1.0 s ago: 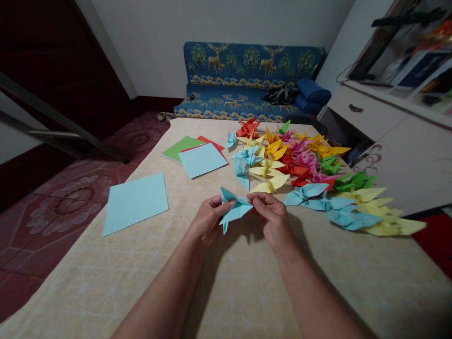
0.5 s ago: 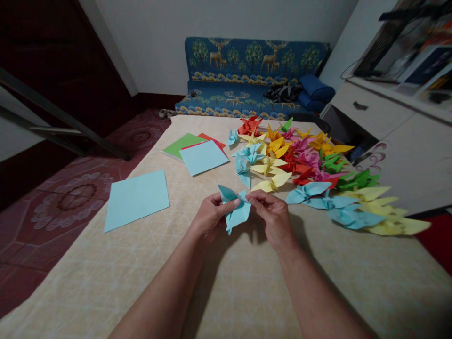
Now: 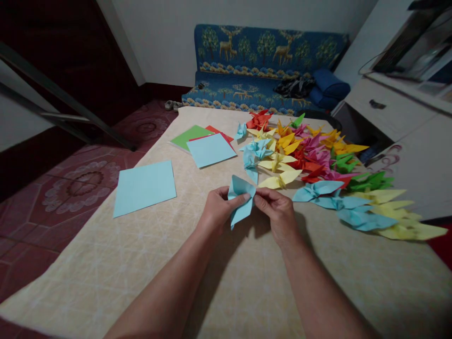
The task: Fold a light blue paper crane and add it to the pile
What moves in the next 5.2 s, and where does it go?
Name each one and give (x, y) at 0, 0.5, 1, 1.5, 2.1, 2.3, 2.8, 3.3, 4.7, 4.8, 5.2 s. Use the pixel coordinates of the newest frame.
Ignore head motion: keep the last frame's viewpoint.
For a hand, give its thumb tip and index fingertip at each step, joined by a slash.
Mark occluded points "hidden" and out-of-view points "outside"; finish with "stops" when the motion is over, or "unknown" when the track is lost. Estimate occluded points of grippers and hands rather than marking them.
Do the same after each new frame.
light blue paper crane: (242, 199) (242, 198) (242, 198) (243, 200) (247, 205) (247, 204) (242, 202) (245, 206) (252, 215) stops
left hand: (252, 195)/(246, 195) (252, 194)/(245, 197) (249, 197)/(242, 203) (246, 193)/(244, 200) (249, 189)/(249, 199) (249, 190)/(251, 197) (254, 196)/(246, 201) (254, 201)/(245, 207) (263, 210)/(251, 216) (265, 212)/(253, 216) (262, 206)/(249, 212)
right hand: (252, 197)/(252, 192) (255, 195)/(252, 195) (249, 196)/(251, 194) (249, 197)/(252, 196) (251, 198)/(254, 197) (252, 198)/(255, 197) (251, 198)/(253, 204) (253, 196)/(251, 195) (267, 190)/(262, 197) (268, 191)/(264, 198) (258, 192)/(259, 194)

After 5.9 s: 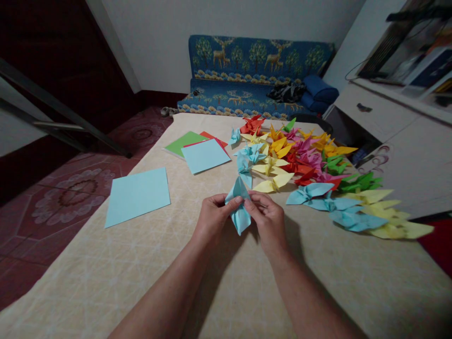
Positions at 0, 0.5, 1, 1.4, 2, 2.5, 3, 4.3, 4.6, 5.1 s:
light blue paper crane: (239, 204) (243, 206) (237, 210) (234, 216) (236, 212) (243, 211) (230, 193) (221, 196) stops
left hand: (245, 198)/(243, 201) (240, 195)/(243, 201) (236, 192)/(237, 197) (234, 192)/(233, 196) (225, 186)/(232, 198) (251, 209)/(252, 196) (235, 195)/(233, 194) (235, 198)/(229, 197) (238, 199)/(229, 197) (241, 200)/(236, 199)
right hand: (246, 199)/(245, 200) (249, 199)/(248, 202) (241, 204)/(241, 206) (238, 207)/(238, 210) (241, 205)/(241, 208) (249, 199)/(245, 202) (239, 204)/(246, 195) (246, 207)/(234, 200) (246, 207)/(235, 200) (248, 207)/(238, 205)

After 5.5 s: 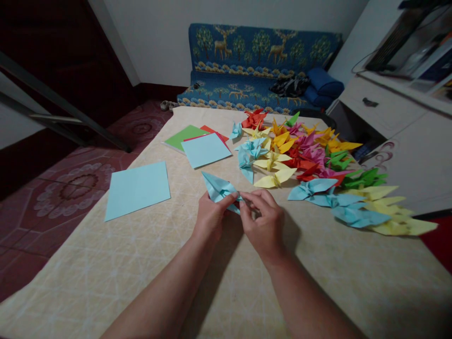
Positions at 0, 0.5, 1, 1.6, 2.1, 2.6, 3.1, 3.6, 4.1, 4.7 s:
light blue paper crane: (222, 190) (221, 189) (213, 189) (217, 194) (216, 195) (216, 195) (214, 192) (212, 190) (226, 192) (238, 197)
left hand: (239, 193)/(231, 191) (240, 192)/(230, 191) (231, 187)/(222, 188) (236, 189)/(228, 192) (236, 189)/(227, 193) (235, 190)/(226, 192) (231, 189)/(222, 191) (231, 187)/(223, 189) (244, 196)/(234, 194) (248, 199)/(249, 196)
right hand: (246, 202)/(240, 194) (245, 194)/(243, 206) (239, 201)/(243, 200) (242, 196)/(240, 194) (245, 198)/(242, 197) (246, 198)/(242, 203) (244, 201)/(244, 205) (248, 198)/(248, 204) (245, 200)/(245, 213) (248, 195)/(251, 204)

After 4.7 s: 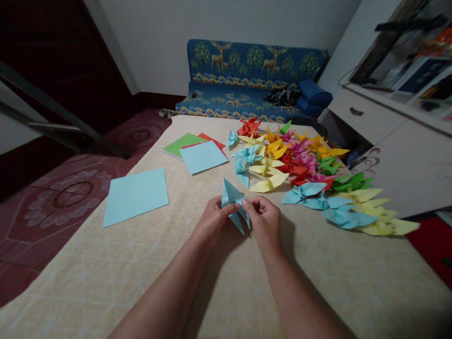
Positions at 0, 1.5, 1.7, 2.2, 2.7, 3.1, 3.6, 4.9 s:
left hand: (244, 203)/(244, 200) (241, 203)/(236, 200) (242, 203)/(237, 200) (243, 205)/(237, 201) (243, 209)/(239, 202) (245, 211)/(240, 203) (244, 206)/(238, 202) (238, 200)/(234, 199)

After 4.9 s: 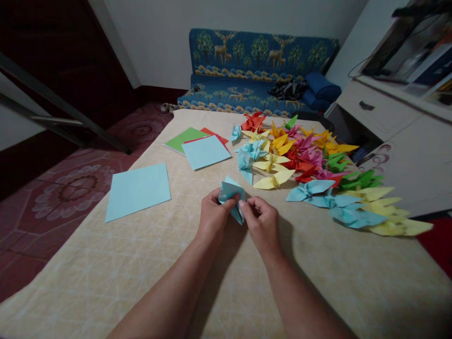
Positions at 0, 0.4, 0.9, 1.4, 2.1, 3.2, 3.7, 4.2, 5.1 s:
light blue paper crane: (232, 196) (232, 197) (238, 203) (241, 201) (246, 204) (243, 205) (245, 207) (245, 210) (242, 211)
left hand: (241, 197)/(237, 195) (240, 196)/(234, 191) (247, 201)/(245, 201) (246, 194)/(243, 196) (245, 193)/(249, 201) (243, 194)/(243, 197) (246, 197)/(245, 201) (250, 200)/(246, 202) (243, 195)/(236, 187)
right hand: (242, 203)/(245, 212) (241, 203)/(244, 212) (242, 199)/(248, 193) (249, 196)/(250, 201) (255, 194)/(254, 196) (253, 194)/(251, 198) (256, 192)/(256, 195) (254, 192)/(252, 196) (258, 193)/(262, 203)

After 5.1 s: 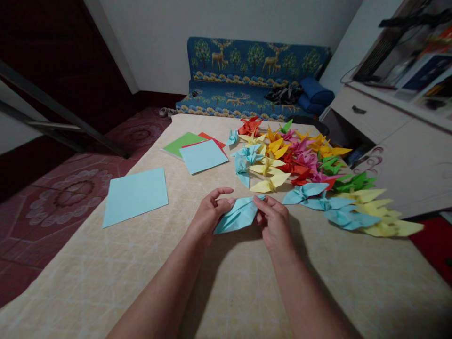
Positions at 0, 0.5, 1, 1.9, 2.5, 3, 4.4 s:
light blue paper crane: (238, 215) (245, 189) (243, 189) (237, 189) (240, 188) (239, 191) (236, 191)
left hand: (239, 199)/(233, 191) (245, 201)/(239, 194) (246, 200)/(237, 201) (240, 195)/(239, 208) (244, 199)/(243, 199) (242, 200)/(228, 181) (234, 195)/(232, 196)
right hand: (254, 196)/(258, 206) (261, 194)/(264, 198) (258, 196)/(263, 201) (251, 196)/(256, 202) (254, 198)/(258, 203) (252, 201)/(255, 205) (242, 202)/(247, 208)

